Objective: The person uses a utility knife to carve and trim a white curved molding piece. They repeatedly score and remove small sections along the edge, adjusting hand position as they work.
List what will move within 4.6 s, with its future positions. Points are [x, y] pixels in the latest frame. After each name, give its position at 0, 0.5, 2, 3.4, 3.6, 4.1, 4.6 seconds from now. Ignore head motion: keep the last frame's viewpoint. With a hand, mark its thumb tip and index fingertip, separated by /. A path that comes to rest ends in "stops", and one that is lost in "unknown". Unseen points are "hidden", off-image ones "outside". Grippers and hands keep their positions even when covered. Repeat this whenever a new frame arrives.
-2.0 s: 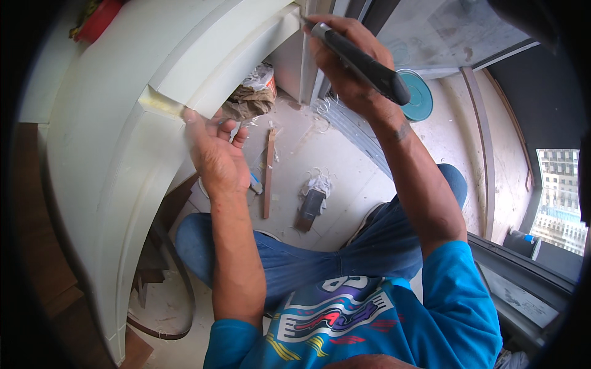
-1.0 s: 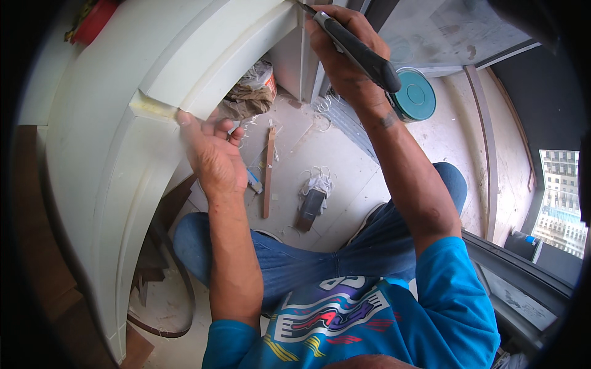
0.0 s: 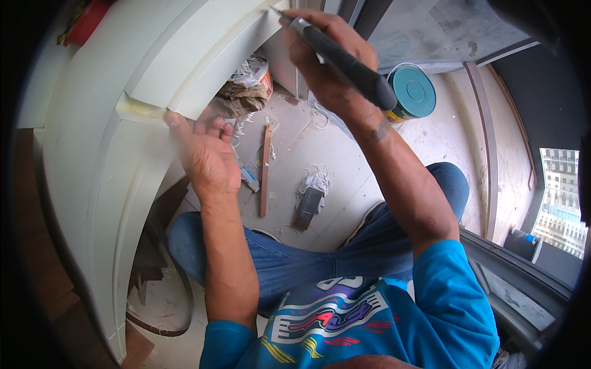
black and gray utility knife: [336, 57] [348, 45] [326, 70] [334, 58] [321, 71] [285, 109] [258, 149]
left hand: [164, 115]/[191, 101] [164, 115]/[188, 101] [165, 115]/[190, 101] [168, 112]/[195, 98] [169, 113]/[196, 98] [172, 111]/[197, 94] [175, 113]/[216, 100]
right hand: [286, 40]/[294, 21] [306, 20]/[310, 5] [277, 51]/[280, 30] [286, 36]/[295, 17] [272, 49]/[280, 28] [237, 85]/[241, 63] [216, 121]/[210, 101]

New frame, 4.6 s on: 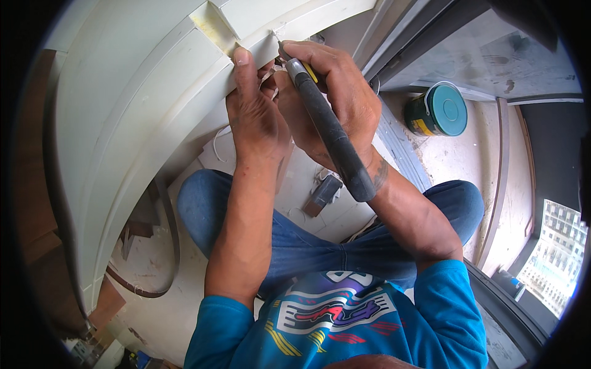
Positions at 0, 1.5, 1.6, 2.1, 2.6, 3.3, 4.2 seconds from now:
black and gray utility knife: [323, 116] [439, 51] [432, 54] [377, 63] [437, 62] [424, 41] [435, 44]
left hand: [233, 57]/[274, 59] [232, 52]/[254, 52] [232, 52]/[254, 52] [234, 48]/[270, 51] [235, 51]/[258, 54] [232, 56]/[258, 55] [235, 59]/[259, 59]
right hand: [284, 76]/[290, 52] [399, 27]/[399, 16] [391, 40]/[382, 30] [343, 64]/[333, 57] [396, 31]/[407, 19] [390, 14]/[401, 4] [396, 14]/[408, 6]

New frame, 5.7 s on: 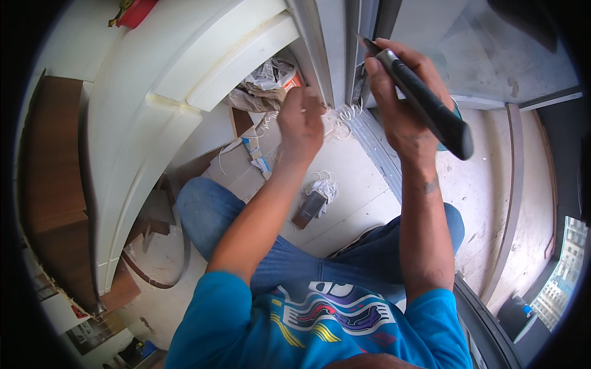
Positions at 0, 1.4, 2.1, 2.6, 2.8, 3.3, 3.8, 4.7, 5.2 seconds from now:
black and gray utility knife: [416, 93] [347, 65] [350, 66] [344, 67] [338, 69] [323, 77] [331, 74] [347, 61] [352, 55]
left hand: [316, 93]/[312, 92] [192, 105]/[228, 92] [192, 104]/[226, 89] [192, 105]/[225, 89] [191, 104]/[225, 89] [192, 103]/[225, 89] [196, 100]/[225, 88] [190, 102]/[222, 87] [192, 103]/[221, 89]
right hand: [371, 65]/[379, 50] [305, 43]/[318, 28] [325, 37]/[327, 34] [324, 38]/[326, 35] [320, 39]/[321, 35] [321, 43]/[309, 38] [292, 47]/[314, 27] [310, 38]/[315, 22] [311, 38]/[325, 21]

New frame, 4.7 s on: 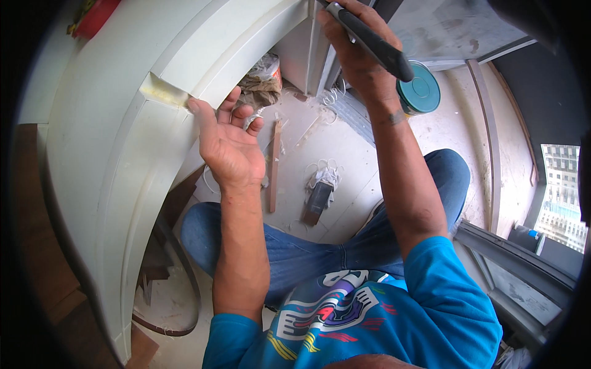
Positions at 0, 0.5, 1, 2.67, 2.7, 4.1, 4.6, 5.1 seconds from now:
black and gray utility knife: [368, 39] [370, 33] [368, 35] [328, 80] [338, 69] [347, 61] [334, 78] [317, 91]
right hand: [327, 17]/[330, 2] [327, 17]/[335, 1] [320, 19]/[329, 2] [276, 60]/[281, 38] [285, 52]/[292, 30] [298, 38]/[306, 21] [282, 56]/[287, 36] [274, 65]/[278, 44]

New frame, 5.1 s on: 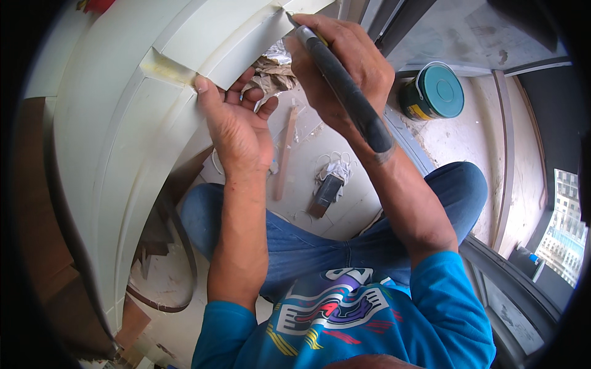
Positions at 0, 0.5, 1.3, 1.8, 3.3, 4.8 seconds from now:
black and gray utility knife: [340, 80] [281, 138] [347, 71] [278, 138] [387, 41] [314, 128]
left hand: [191, 80]/[226, 67] [191, 89]/[239, 66] [196, 79]/[228, 67] [198, 88]/[241, 72] [192, 81]/[226, 67] [205, 100]/[251, 75]
right hand: [295, 47]/[300, 24] [245, 103]/[241, 80] [303, 35]/[312, 15] [241, 101]/[238, 75] [342, 10]/outside [251, 107]/[256, 79]

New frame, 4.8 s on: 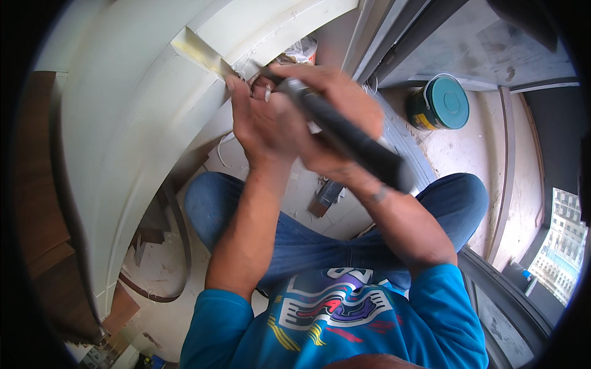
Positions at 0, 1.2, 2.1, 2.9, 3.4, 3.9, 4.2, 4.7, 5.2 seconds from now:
black and gray utility knife: [332, 124] [517, 135] [506, 118] [390, 148] [399, 98] [392, 41] [386, 28] [378, 22] [378, 13]
left hand: [224, 88]/[270, 70] [266, 144]/[236, 94] [314, 164]/[303, 161] [345, 83]/[341, 80] [214, 66]/[172, 8] [204, 67]/[193, 16] [200, 67]/[188, 15] stops
right hand: [274, 98]/[282, 72] [498, 109]/[495, 91] [480, 96]/[477, 71] [401, 133]/[375, 81] [401, 82]/[385, 49] [388, 44]/[380, 17] [383, 30]/[375, 4] [376, 23]/outside [378, 22]/outside

